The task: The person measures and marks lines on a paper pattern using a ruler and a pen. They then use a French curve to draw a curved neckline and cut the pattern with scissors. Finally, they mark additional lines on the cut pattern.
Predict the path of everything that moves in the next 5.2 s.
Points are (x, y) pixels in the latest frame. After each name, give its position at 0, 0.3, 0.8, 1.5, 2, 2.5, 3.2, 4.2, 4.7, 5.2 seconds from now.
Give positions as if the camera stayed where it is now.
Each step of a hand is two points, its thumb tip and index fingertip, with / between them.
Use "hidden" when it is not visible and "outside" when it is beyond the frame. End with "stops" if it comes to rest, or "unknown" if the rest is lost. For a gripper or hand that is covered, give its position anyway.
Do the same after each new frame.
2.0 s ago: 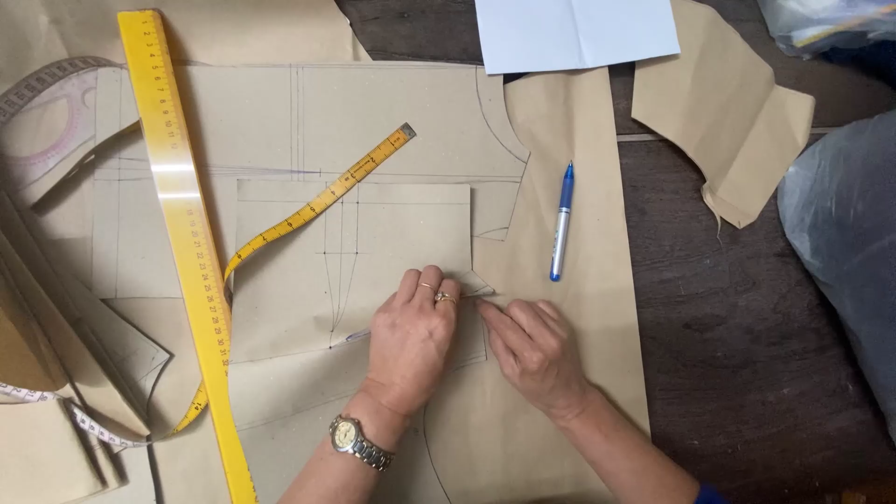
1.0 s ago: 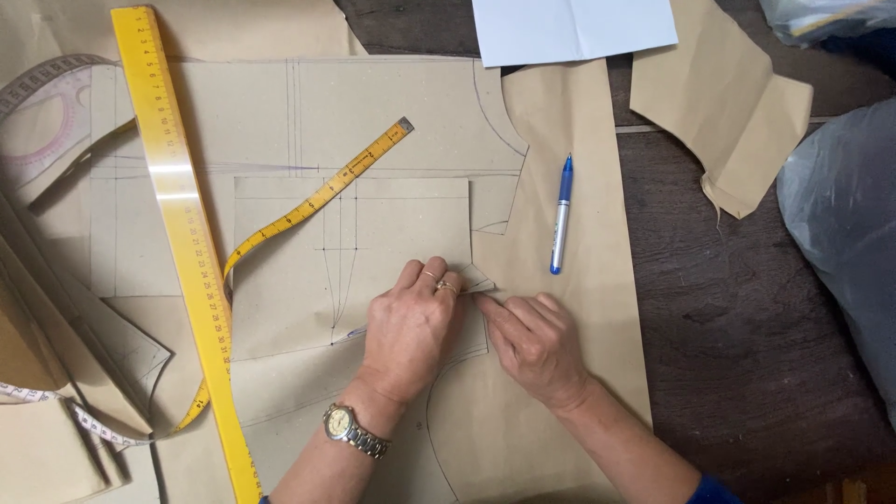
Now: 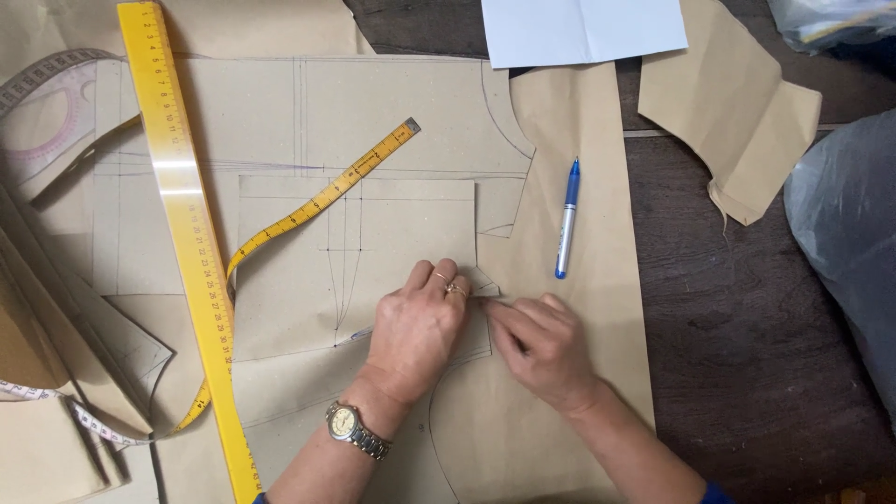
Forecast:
brown paper bodice pattern piece with darts: (360, 342) (359, 342) (359, 341) (360, 342) (360, 341) (359, 341) (359, 343) (355, 346) (358, 342) (367, 366)
left hand: (455, 298)/(458, 300) (451, 300)/(456, 302) (447, 295)/(452, 296) (455, 293)/(457, 294) (462, 297)/(461, 298) (464, 299)/(464, 307) (461, 313)/(464, 309) (448, 321)/(457, 316) (422, 309)/(433, 305) (447, 300)/(450, 295)
right hand: (490, 310)/(482, 308) (491, 313)/(483, 311) (490, 307)/(482, 303) (490, 309)/(481, 305) (490, 310)/(482, 309) (485, 318)/(484, 314) (504, 321)/(499, 322) (498, 317)/(472, 310) (491, 314)/(472, 302) (497, 313)/(494, 288)

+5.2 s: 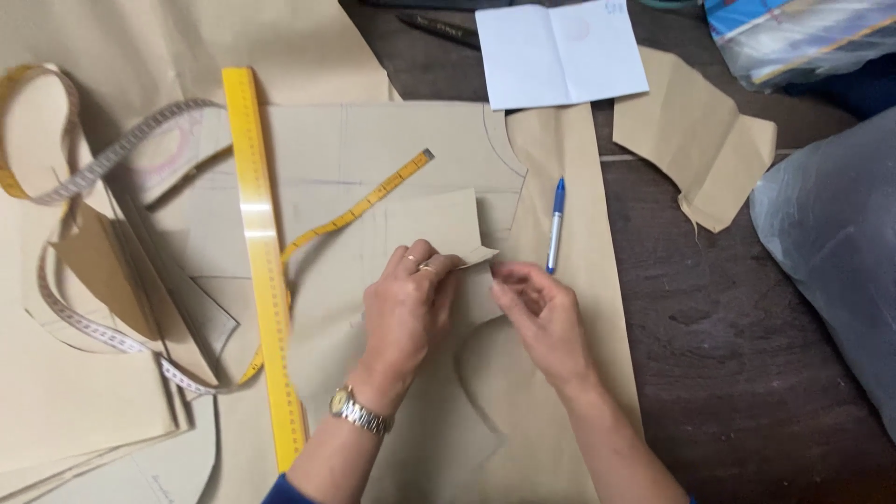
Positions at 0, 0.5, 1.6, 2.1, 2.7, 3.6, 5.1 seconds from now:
brown paper bodice pattern piece with darts: (392, 322) (393, 348) (392, 361) (392, 356) (414, 331) (414, 354) (417, 353)
left hand: (455, 272)/(458, 270) (448, 283)/(439, 266) (460, 305)/(472, 285) (465, 295)/(479, 277) (480, 270)/(481, 272) (462, 292)/(469, 286) (485, 325)/(483, 306)
right hand: (495, 287)/(494, 271) (470, 289)/(468, 296) (486, 295)/(480, 311) (487, 291)/(479, 296) (510, 274)/(501, 256) (500, 277)/(493, 277) (509, 297)/(484, 291)

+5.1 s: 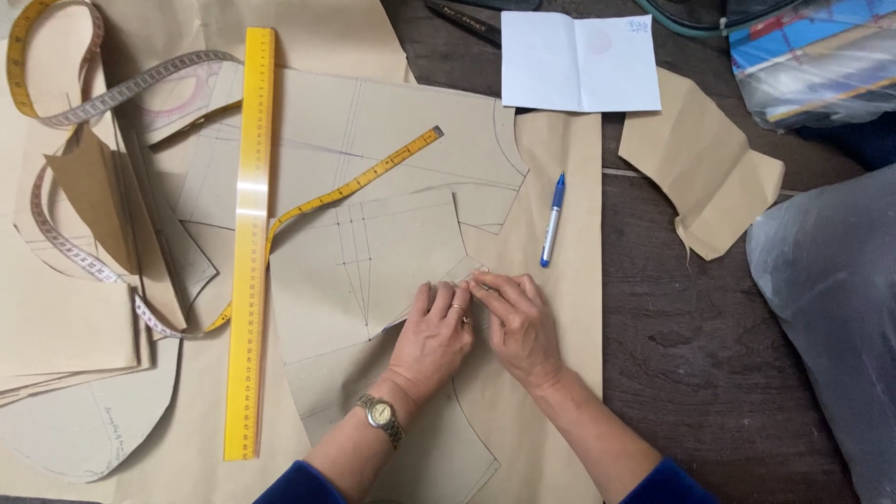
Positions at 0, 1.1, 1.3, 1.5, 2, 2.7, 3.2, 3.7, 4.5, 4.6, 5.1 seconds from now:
brown paper bodice pattern piece with darts: (389, 336) (393, 334) (391, 335) (391, 336) (390, 339) (390, 340) (386, 335) (370, 332) (384, 338) stops
long yellow ruler: (251, 231) (251, 231) (251, 231) (251, 231) (251, 231) (251, 231) (251, 231) (248, 236) (512, 257) (506, 334) (503, 363)
left hand: (461, 319)/(463, 300) (465, 329)/(464, 305) (465, 327)/(463, 302) (467, 325)/(463, 301) (469, 326)/(463, 299) (475, 325)/(471, 304) (481, 346)/(487, 307) (470, 342)/(465, 310) (462, 329)/(459, 298) (458, 325)/(455, 303) (466, 321)/(461, 305)
right hand: (489, 294)/(465, 284) (501, 297)/(466, 283) (501, 297)/(466, 286) (497, 294)/(467, 287) (492, 295)/(463, 290) (470, 264)/(442, 262) (257, 178)/(289, 165) (253, 175)/(266, 174) (518, 215)/(515, 203) (501, 283)/(501, 262) (481, 342)/(484, 297)

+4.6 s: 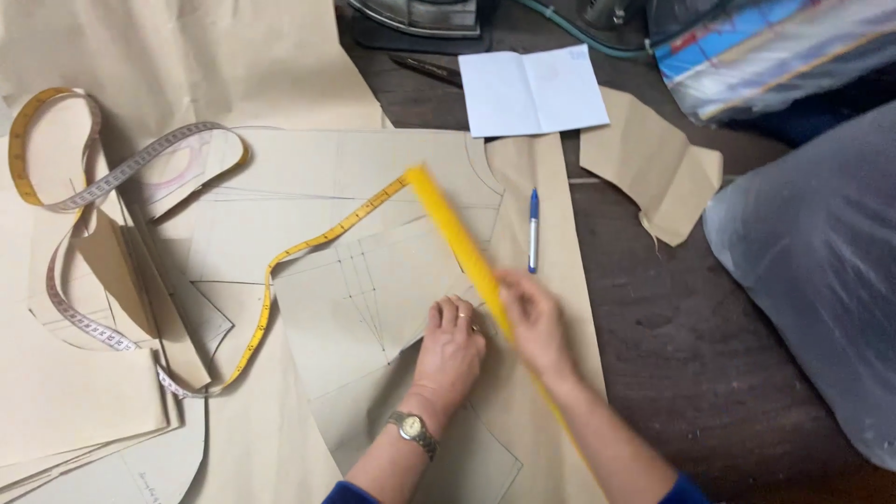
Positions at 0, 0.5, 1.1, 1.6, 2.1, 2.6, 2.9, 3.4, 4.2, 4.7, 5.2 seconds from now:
brown paper bodice pattern piece with darts: (403, 358) (405, 353) (400, 355) (392, 357) (391, 352) (385, 355) stops
long yellow ruler: (515, 336) (517, 364) (505, 352) (495, 351) (508, 366) (506, 365) (504, 368) (503, 369) stops
left hand: (469, 337)/(462, 317) (477, 331)/(469, 317) (467, 328)/(463, 318) (461, 338)/(454, 327) (454, 315)/(445, 280) (459, 311)/(446, 259) (460, 311)/(444, 262) (464, 315)/(445, 254) (457, 321)/(440, 254) stops
right hand: (503, 290)/(499, 272) (493, 348)/(489, 306) (493, 349)/(488, 308) (484, 341)/(480, 306) (478, 341)/(480, 308) (475, 343)/(486, 313) (479, 348)/(491, 320) (479, 351)/(498, 324) (501, 373)/(488, 323) (497, 370)/(490, 328) (486, 366)/(501, 336)

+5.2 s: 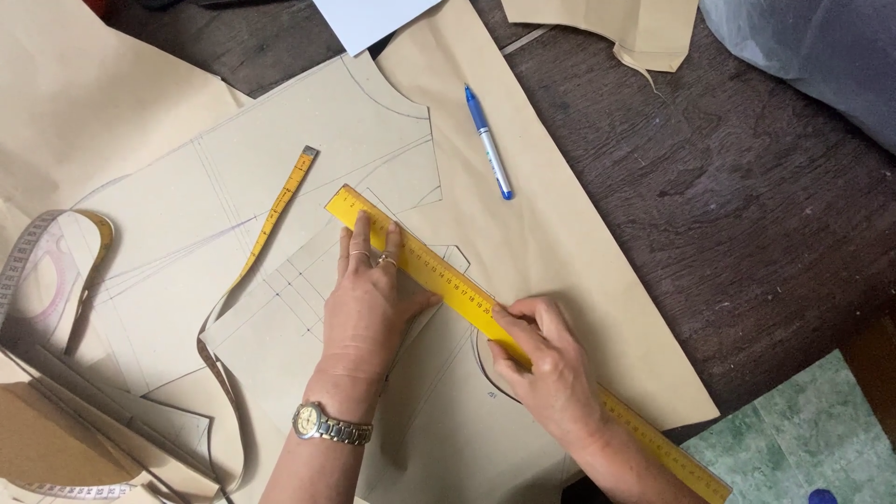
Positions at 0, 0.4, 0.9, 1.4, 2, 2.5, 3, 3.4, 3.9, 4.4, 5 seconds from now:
right hand: (496, 341)/(496, 305) (493, 343)/(498, 304) (495, 340)/(497, 306) (494, 340)/(498, 305) (495, 340)/(497, 306) (494, 340)/(498, 305) (494, 340)/(498, 305) (492, 340)/(499, 304) (493, 342)/(499, 305) (495, 340)/(498, 304) (499, 187)/(512, 164)

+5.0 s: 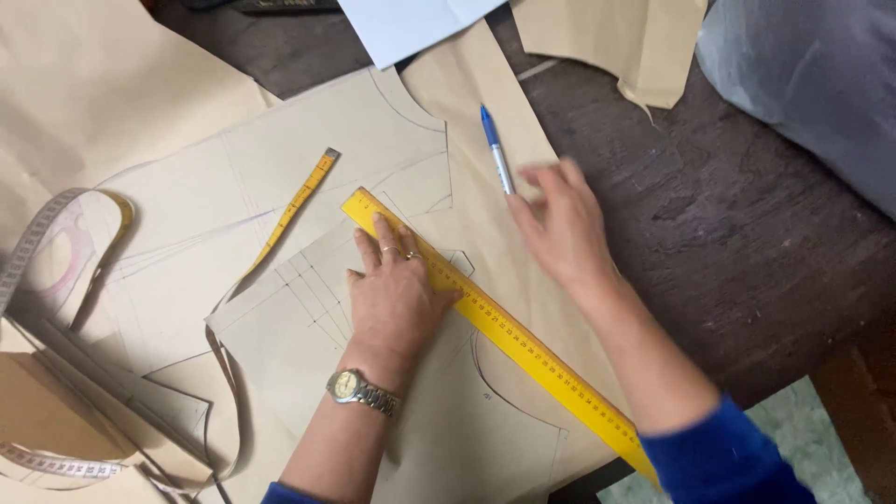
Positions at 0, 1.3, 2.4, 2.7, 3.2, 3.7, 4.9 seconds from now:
long yellow ruler: (505, 332) (494, 316) (491, 315) (491, 315) (492, 316) (492, 314) (479, 316)
blue and silver pen: (497, 151) (511, 255) (489, 266) (487, 266) (499, 269) (521, 279) (475, 306)
right hand: (510, 198)/(523, 178) (483, 252)/(464, 228) (470, 266)/(457, 251) (469, 267)/(455, 251) (482, 269)/(468, 256) (501, 283)/(488, 272) (471, 307)/(446, 289)

